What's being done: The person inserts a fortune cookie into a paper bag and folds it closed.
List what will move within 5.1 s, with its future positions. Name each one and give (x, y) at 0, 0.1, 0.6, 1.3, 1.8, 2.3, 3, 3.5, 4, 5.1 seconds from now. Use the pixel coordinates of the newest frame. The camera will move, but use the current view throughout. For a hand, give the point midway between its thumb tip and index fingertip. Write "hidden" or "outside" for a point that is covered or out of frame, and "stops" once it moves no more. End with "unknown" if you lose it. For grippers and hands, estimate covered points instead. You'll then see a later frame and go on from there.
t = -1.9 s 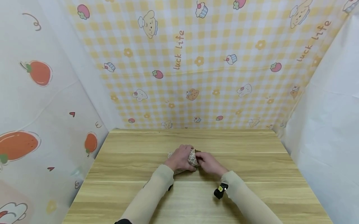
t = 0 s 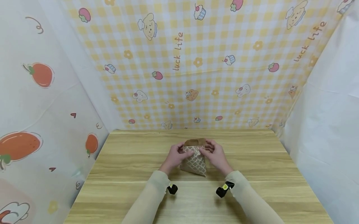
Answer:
right hand: (200, 145) (200, 145) (201, 146) (201, 149) (203, 151) (203, 152) (204, 147) (203, 147) (204, 147) (197, 143)

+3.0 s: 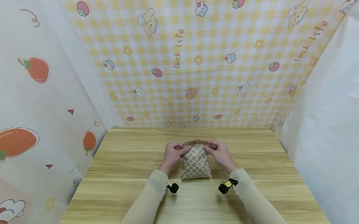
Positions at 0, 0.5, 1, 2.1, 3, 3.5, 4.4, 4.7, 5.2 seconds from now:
right hand: (203, 146) (202, 146) (204, 145) (197, 142) (191, 150) (193, 149) (199, 148) stops

